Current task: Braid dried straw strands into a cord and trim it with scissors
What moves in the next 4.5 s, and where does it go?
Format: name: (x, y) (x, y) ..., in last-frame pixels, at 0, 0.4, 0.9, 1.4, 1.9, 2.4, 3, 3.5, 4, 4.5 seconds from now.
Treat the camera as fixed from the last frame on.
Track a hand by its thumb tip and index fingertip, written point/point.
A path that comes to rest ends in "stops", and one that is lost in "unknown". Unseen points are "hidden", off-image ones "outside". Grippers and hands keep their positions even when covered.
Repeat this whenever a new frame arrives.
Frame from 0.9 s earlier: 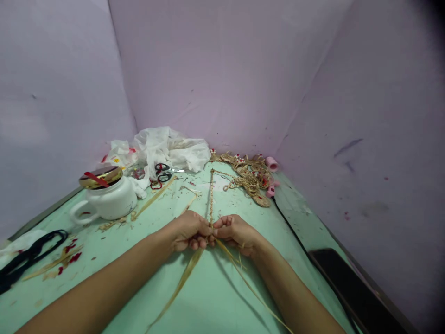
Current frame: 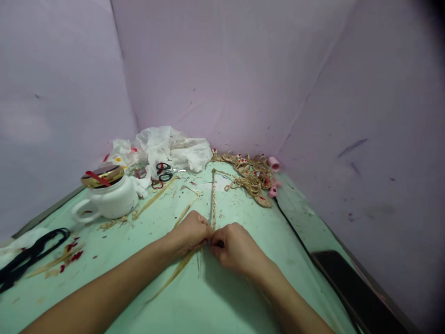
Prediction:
left hand: (211, 237)/(209, 239) (211, 234)/(210, 236) (207, 239)/(206, 246) (211, 230)/(207, 240) (210, 238)/(206, 239) (212, 239)/(209, 241) (210, 238)/(209, 240) (213, 258)/(213, 260) (210, 229)/(209, 235) (210, 242)/(206, 245)
right hand: (216, 250)/(215, 256) (213, 232)/(216, 236) (214, 235)/(218, 237) (213, 237)/(215, 236) (217, 241)/(215, 239) (220, 252)/(216, 257) (214, 238)/(217, 240) (214, 241)/(216, 239) (211, 239)/(213, 241) (216, 245)/(213, 243)

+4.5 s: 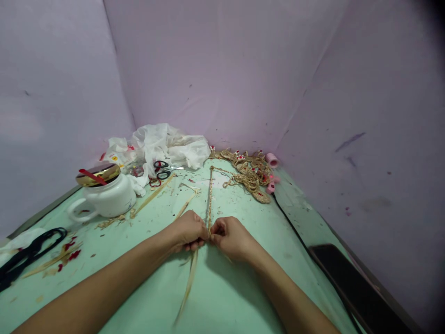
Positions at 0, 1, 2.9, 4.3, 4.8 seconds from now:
braided straw cord: (209, 217) (210, 217) (211, 215) (221, 214) (227, 215)
wide dried straw strip: (153, 194) (153, 194) (213, 169) (234, 205) (234, 205)
left hand: (208, 238)/(204, 241) (209, 237)/(206, 239) (206, 244)/(213, 245) unknown
right hand: (214, 241)/(211, 240) (224, 215)/(227, 220) (208, 151)/(207, 149) (212, 167)/(212, 173) (226, 158)/(228, 159)

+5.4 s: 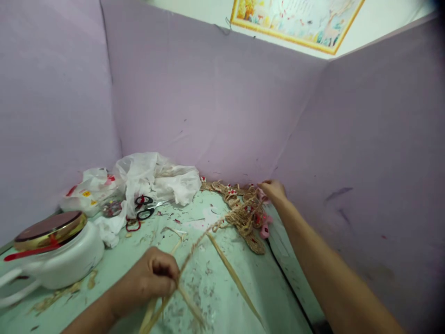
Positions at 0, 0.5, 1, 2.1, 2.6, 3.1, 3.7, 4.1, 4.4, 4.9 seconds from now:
braided straw cord: (195, 249) (167, 214) (204, 201) (204, 216) (205, 214) (202, 206) stops
left hand: (174, 300)/(172, 304) (153, 231)/(154, 234) unknown
right hand: (258, 182)/(258, 182) (199, 217)/(200, 218) (205, 200)/(208, 209) (203, 216)/(210, 219) (209, 213)/(212, 215) (206, 201)/(205, 206) (204, 200)/(202, 204) (206, 203)/(200, 200) (206, 205)/(200, 203) (207, 217)/(202, 202)

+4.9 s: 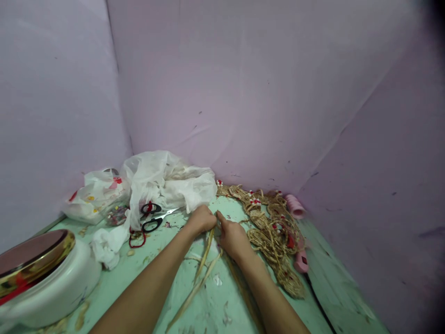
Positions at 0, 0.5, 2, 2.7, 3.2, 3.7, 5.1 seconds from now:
right hand: (223, 232)/(217, 212) (228, 227)/(224, 222) (217, 225)/(220, 228) (220, 226)/(223, 227) (221, 228)/(218, 230) (232, 229)/(231, 234) (225, 226)/(224, 227)

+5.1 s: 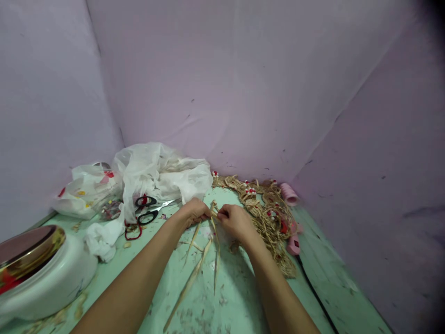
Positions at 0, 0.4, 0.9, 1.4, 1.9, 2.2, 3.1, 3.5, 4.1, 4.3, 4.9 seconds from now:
wide dried straw strip: hidden hidden hidden (192, 244) (197, 259) (199, 252) (191, 260) (193, 235) (223, 246) (238, 252) (234, 252)
left hand: (211, 216)/(208, 215) (212, 216)/(208, 215) (210, 218)/(207, 217) (207, 216)/(208, 215) (212, 216)/(208, 218) (212, 216)/(210, 218) (213, 218)/(211, 219) (209, 230)/(203, 235) (215, 217)/(218, 220) (212, 219)/(213, 222) (215, 219)/(211, 218)

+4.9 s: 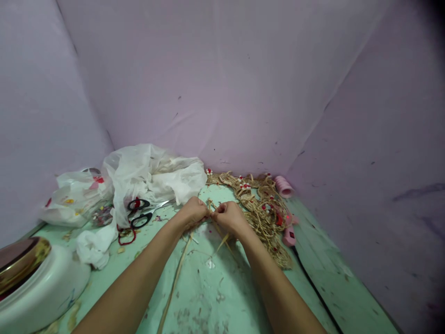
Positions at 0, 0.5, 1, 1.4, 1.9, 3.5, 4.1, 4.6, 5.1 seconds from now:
wide dried straw strip: (230, 249) (222, 246) (201, 258) (182, 270) (199, 231) hidden hidden hidden hidden
thin dried straw strip: (173, 286) (173, 286) (173, 286) (173, 286) (173, 286) (227, 264) (225, 268) (232, 260) (234, 261)

